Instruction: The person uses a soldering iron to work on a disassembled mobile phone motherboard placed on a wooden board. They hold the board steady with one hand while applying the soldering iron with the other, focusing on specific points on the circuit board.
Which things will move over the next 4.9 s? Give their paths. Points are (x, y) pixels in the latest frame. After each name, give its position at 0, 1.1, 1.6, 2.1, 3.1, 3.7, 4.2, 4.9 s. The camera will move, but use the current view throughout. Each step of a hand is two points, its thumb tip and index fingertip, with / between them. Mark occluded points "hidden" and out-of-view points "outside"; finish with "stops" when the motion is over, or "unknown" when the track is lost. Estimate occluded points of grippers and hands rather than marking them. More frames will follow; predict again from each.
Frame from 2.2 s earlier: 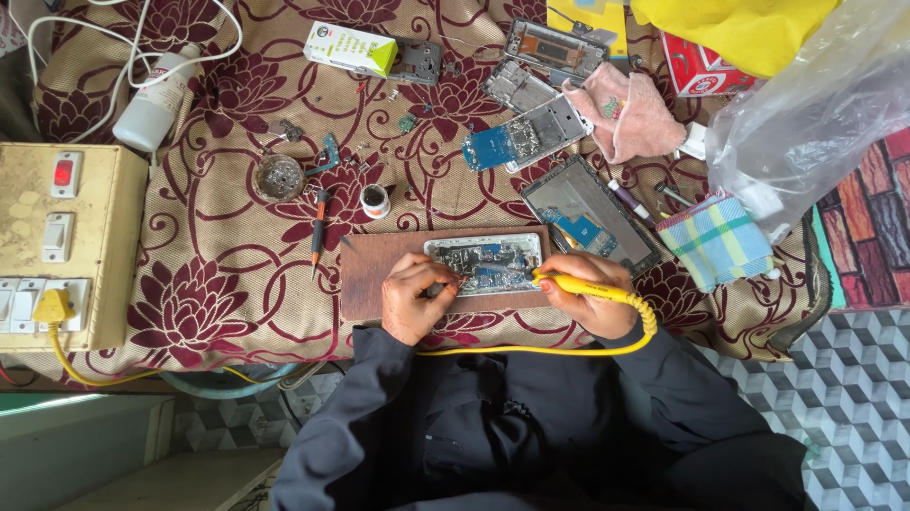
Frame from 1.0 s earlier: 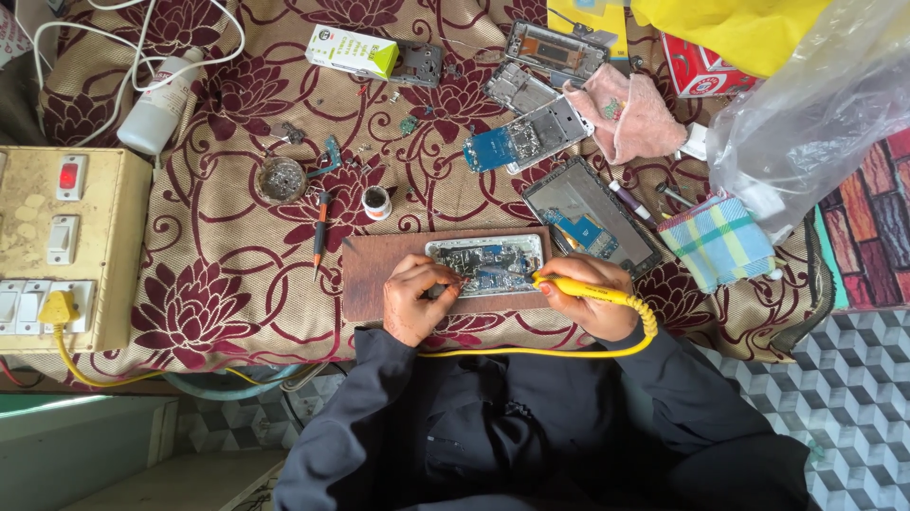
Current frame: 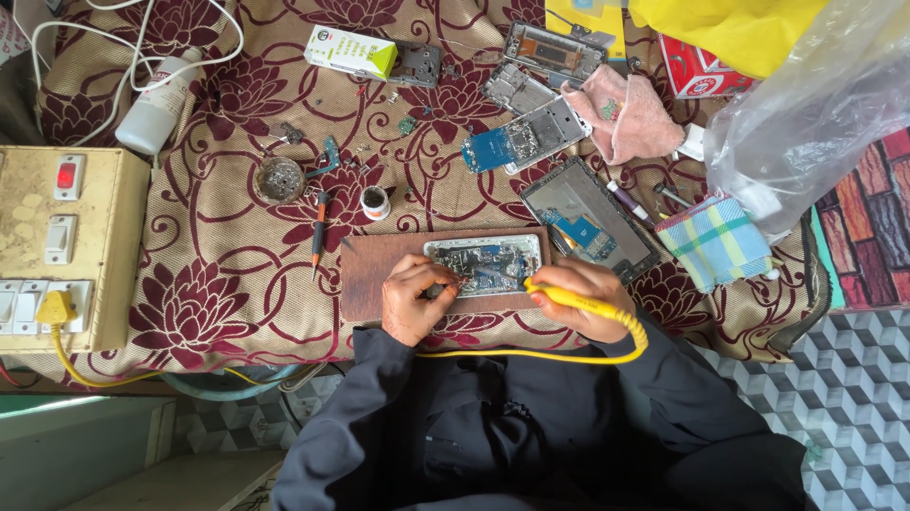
right hand: (531, 300)/(536, 276) (533, 304)/(536, 279) (535, 302)/(539, 277) (537, 298)/(542, 275) (539, 292)/(546, 273) (538, 302)/(543, 279) (551, 298)/(557, 281) (552, 295)/(556, 275)

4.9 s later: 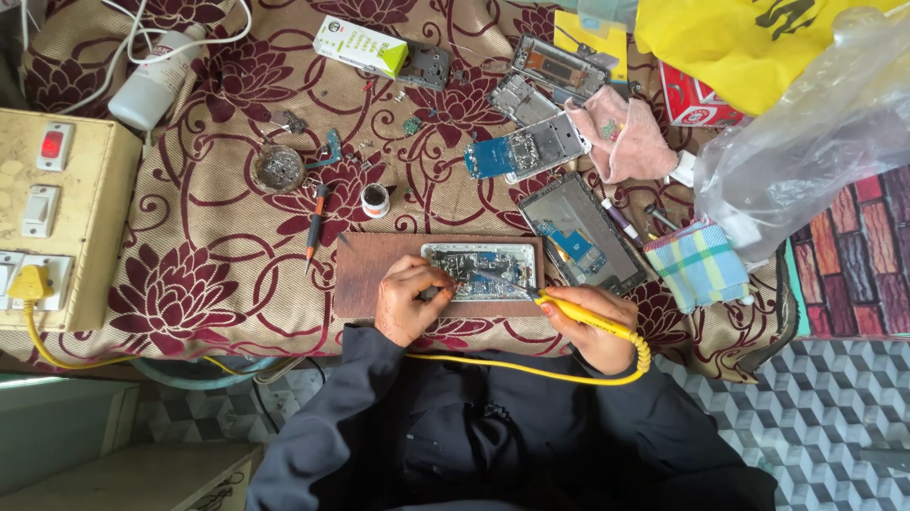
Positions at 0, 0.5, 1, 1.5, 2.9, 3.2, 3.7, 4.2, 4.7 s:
right hand: (546, 304)/(551, 285) (566, 308)/(559, 291) (561, 317)/(570, 302) (578, 304)/(576, 292) (570, 314)/(570, 301) (576, 311)/(576, 299) (572, 313)/(572, 300) stops

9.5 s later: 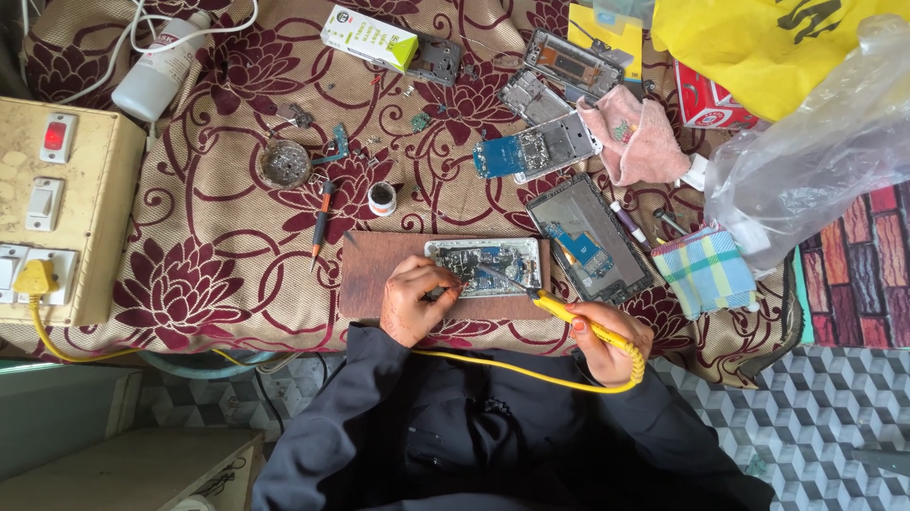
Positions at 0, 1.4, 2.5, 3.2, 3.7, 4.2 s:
right hand: (574, 317)/(576, 303) (574, 318)/(577, 304) (564, 334)/(567, 316) stops

